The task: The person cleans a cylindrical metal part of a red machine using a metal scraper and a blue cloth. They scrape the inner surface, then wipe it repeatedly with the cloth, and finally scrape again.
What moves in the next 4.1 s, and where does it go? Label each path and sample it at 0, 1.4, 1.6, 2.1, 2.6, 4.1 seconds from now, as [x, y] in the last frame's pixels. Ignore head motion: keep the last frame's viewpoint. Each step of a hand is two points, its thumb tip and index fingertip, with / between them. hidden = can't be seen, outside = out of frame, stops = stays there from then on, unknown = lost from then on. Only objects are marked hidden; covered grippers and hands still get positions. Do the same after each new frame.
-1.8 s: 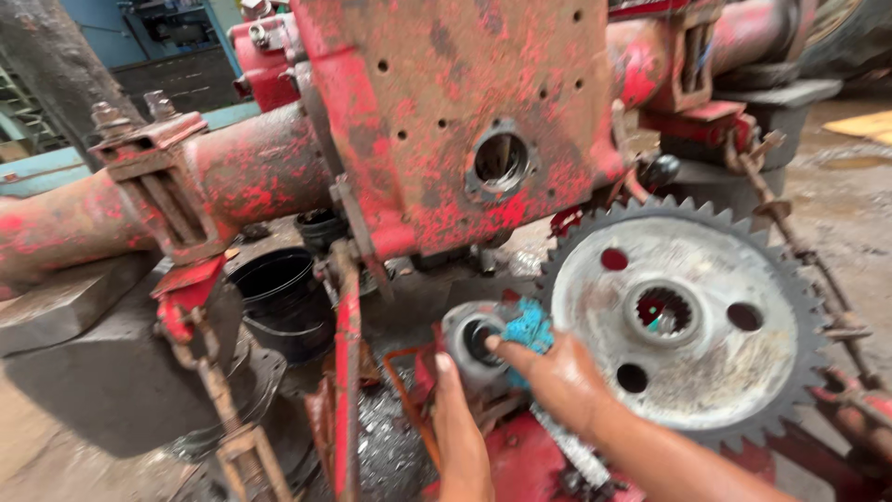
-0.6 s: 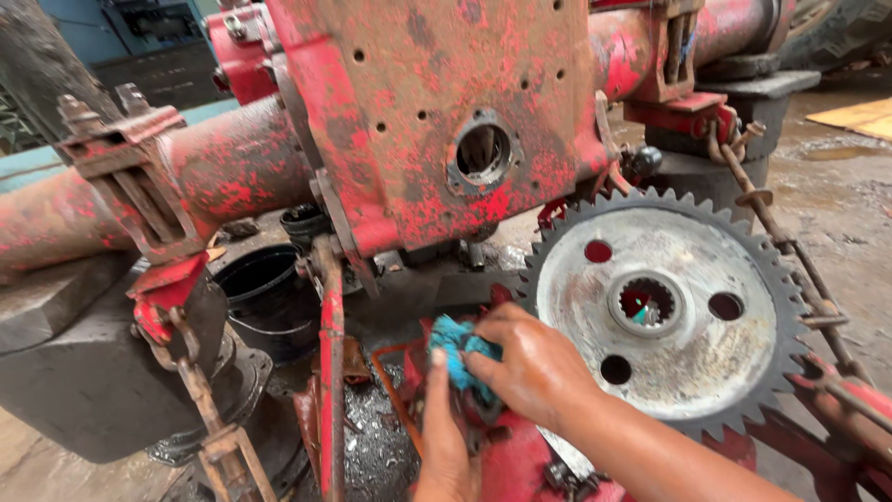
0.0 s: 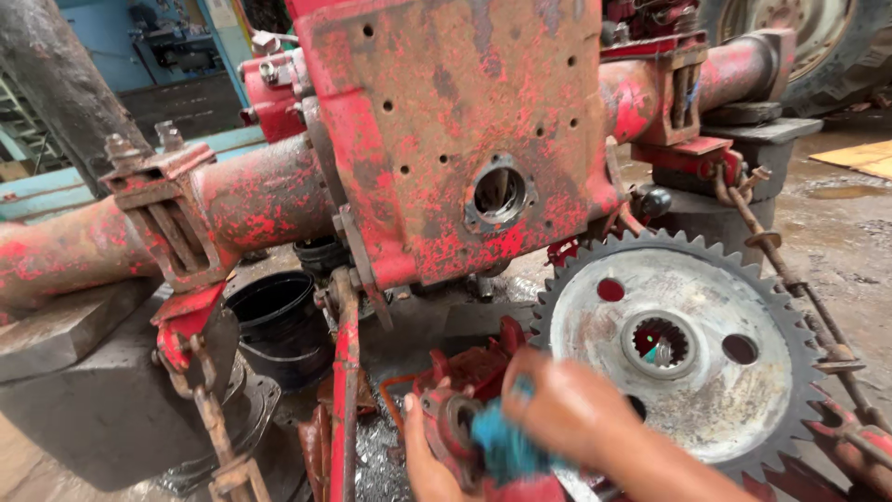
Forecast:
red cylindrical bearing housing: [454, 430] [470, 423] [478, 432] [468, 432] [461, 419] [422, 429]
blue cloth: [510, 439] [515, 441] [517, 377] [527, 417] [500, 453] [465, 439]
left hand: [406, 397]/[446, 381] [445, 389]/[471, 369] [443, 391]/[478, 374] [416, 395]/[454, 374] [441, 393]/[453, 367] [376, 433]/[401, 402]
right hand: [520, 403]/[525, 390] [514, 432]/[525, 426] [519, 357]/[527, 345] [528, 418]/[535, 401] [483, 417]/[503, 430] [470, 462]/[474, 445]

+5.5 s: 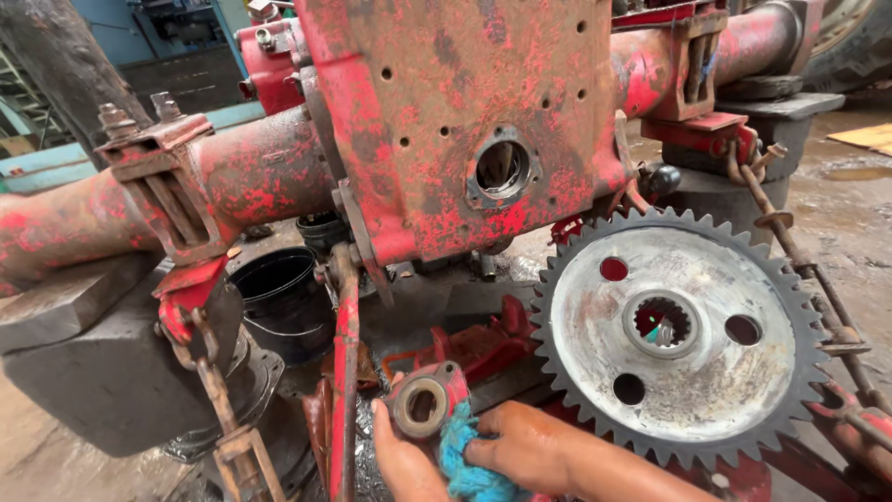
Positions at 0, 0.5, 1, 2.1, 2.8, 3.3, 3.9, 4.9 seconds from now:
red cylindrical bearing housing: [425, 403] [426, 401] [433, 403] [444, 409] [437, 407] [440, 402] [434, 404] [491, 425]
blue cloth: [468, 455] [508, 427] [509, 363] [514, 418] [522, 388] [488, 399] [494, 371] [476, 339]
left hand: [376, 398]/[405, 366] [374, 401]/[401, 367] [385, 393]/[416, 365] [397, 394]/[429, 371] [386, 394]/[420, 368] [393, 387]/[428, 366] [385, 393]/[417, 367] [455, 382]/[472, 372]
right hand: [471, 449]/[474, 443] [501, 406]/[493, 365] [511, 342]/[499, 342] [481, 393]/[487, 391] [502, 361]/[503, 376] [475, 370]/[481, 391] [491, 344]/[497, 348] [487, 386]/[470, 353]

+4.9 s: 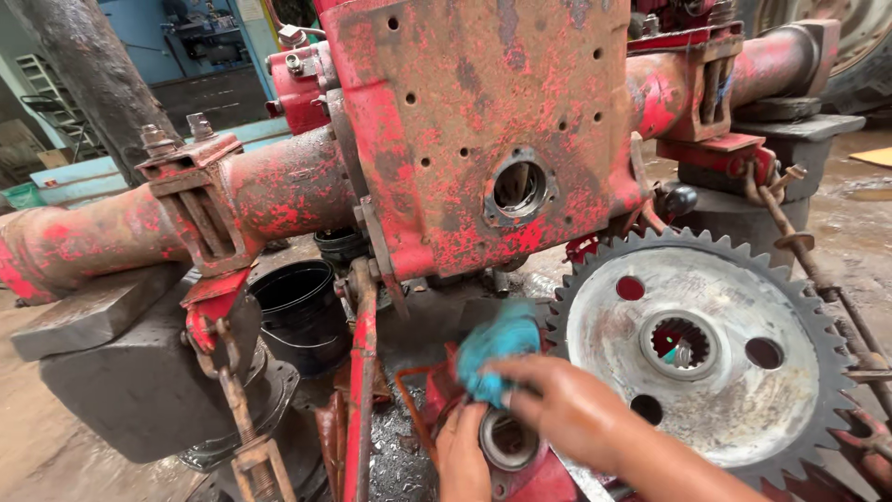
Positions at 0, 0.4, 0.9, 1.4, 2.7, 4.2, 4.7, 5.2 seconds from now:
red cylindrical bearing housing: [509, 439] [505, 429] [523, 435] [515, 437] [501, 422] [488, 423] [496, 443] [500, 427]
blue cloth: [496, 351] [549, 384] [570, 368] [566, 372] [565, 400] [516, 383] [515, 388] [528, 401]
left hand: [473, 394]/[490, 385] [480, 389]/[493, 379] [505, 397]/[517, 388] [490, 399]/[506, 391] [465, 388]/[485, 379] [449, 400]/[457, 379] [457, 406]/[475, 394] [464, 394]/[490, 393]
right hand: [506, 399]/[490, 366] [554, 379]/[562, 353] [571, 361]/[585, 337] [570, 336]/[594, 340] [543, 356]/[563, 377] [512, 392]/[514, 358] [518, 398]/[528, 372] [513, 412]/[525, 400]

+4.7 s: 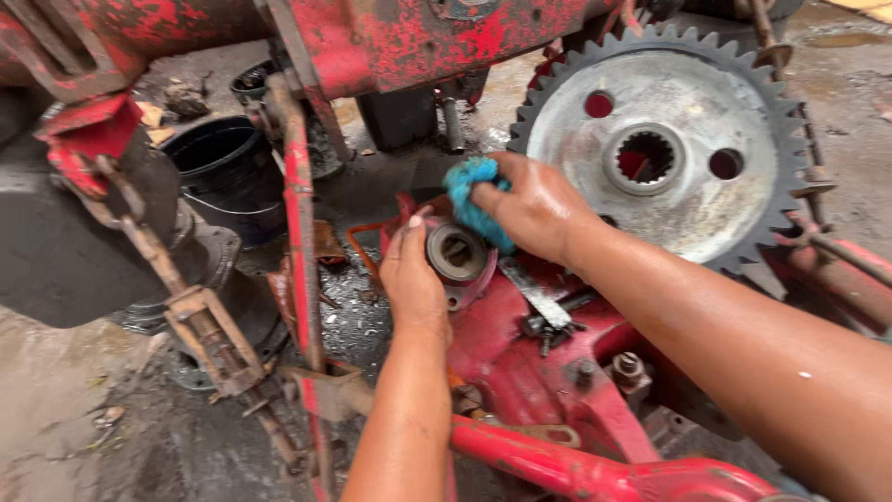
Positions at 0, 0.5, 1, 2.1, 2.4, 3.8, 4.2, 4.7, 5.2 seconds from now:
red cylindrical bearing housing: [457, 255] [461, 238] [443, 241] [463, 263] [469, 250] [432, 256] [452, 250] [479, 258] [479, 252]
blue cloth: [477, 197] [491, 211] [498, 191] [461, 226] [502, 194] [483, 297] [443, 190] [485, 191] [487, 187]
left hand: [413, 220]/[433, 209] [419, 201]/[450, 207] [411, 206]/[440, 195] [413, 199]/[466, 212] [427, 198]/[465, 205] [352, 236]/[418, 218] [387, 205]/[437, 190] [436, 202]/[482, 221] [439, 203]/[474, 205]
right hand: [479, 203]/[491, 181] [475, 219]/[488, 214] [481, 169]/[514, 172] [457, 221]/[466, 204] [494, 180]/[518, 162] [481, 298]/[473, 279] [469, 218]/[461, 183] [511, 206]/[498, 192] [510, 208]/[496, 187]

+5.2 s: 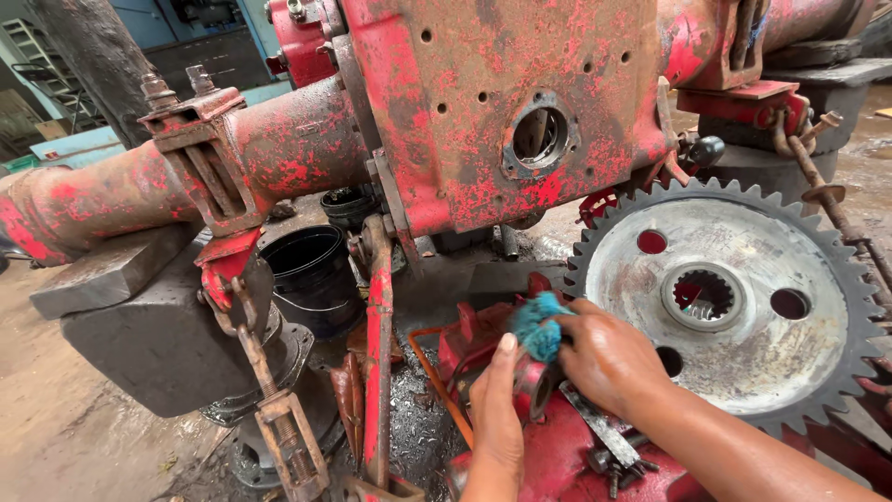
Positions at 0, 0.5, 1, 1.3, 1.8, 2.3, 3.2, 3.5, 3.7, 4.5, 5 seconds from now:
red cylindrical bearing housing: [532, 386] [521, 377] [498, 376] [487, 370] [500, 382] [500, 381] [500, 377] [498, 371] [501, 386] [471, 377] [479, 377]
blue cloth: [539, 325] [546, 325] [547, 320] [512, 364] [549, 337] [489, 371] [519, 385] [528, 375] [532, 361] [523, 358] [543, 374]
left hand: [497, 339]/[527, 338] [473, 335]/[518, 333] [438, 344]/[492, 334] [461, 345]/[492, 338] [462, 350]/[488, 333] [435, 350]/[485, 344] [470, 347]/[483, 332] [463, 347]/[506, 342] [456, 350]/[503, 336] [411, 367]/[458, 338] [429, 357]/[458, 339]
right hand: [562, 347]/[548, 324] [565, 342]/[556, 311] [545, 334]/[559, 303] [525, 412]/[534, 395] [549, 310]/[527, 320] [517, 416]/[529, 399] [503, 395]/[524, 362] [514, 375]/[522, 348] [513, 351]/[528, 328] [530, 378]/[520, 348] [536, 382]/[548, 352]

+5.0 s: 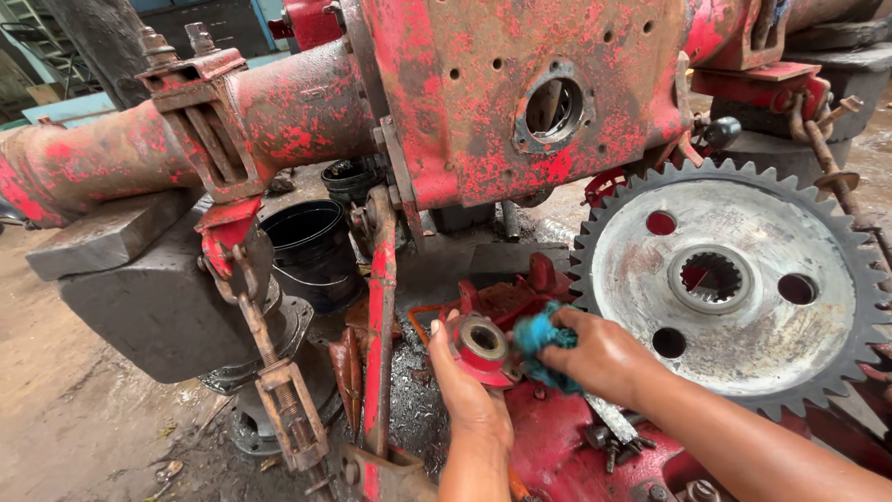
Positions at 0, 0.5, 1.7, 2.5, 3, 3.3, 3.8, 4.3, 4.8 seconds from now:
red cylindrical bearing housing: [481, 349] [486, 349] [485, 352] [513, 371] [521, 373] [521, 378] [526, 380] [521, 378] [517, 361]
blue cloth: [545, 347] [519, 354] [532, 369] [497, 301] [535, 315] [515, 328] [516, 331] [517, 335] [518, 317]
left hand: [432, 327]/[460, 310] [441, 327]/[467, 307] [436, 332]/[469, 311] [463, 312]/[503, 300] [475, 315]/[500, 319] [467, 314]/[513, 320] [466, 314]/[496, 311] [471, 311]/[492, 304] [477, 315]/[499, 313]
right hand: [538, 355]/[551, 326] [519, 387]/[533, 360] [527, 379]/[526, 383] [521, 344]/[510, 326] [521, 330]/[540, 268] [510, 355]/[512, 319] [504, 356]/[508, 335] [512, 357]/[515, 321] [520, 343]/[519, 314]

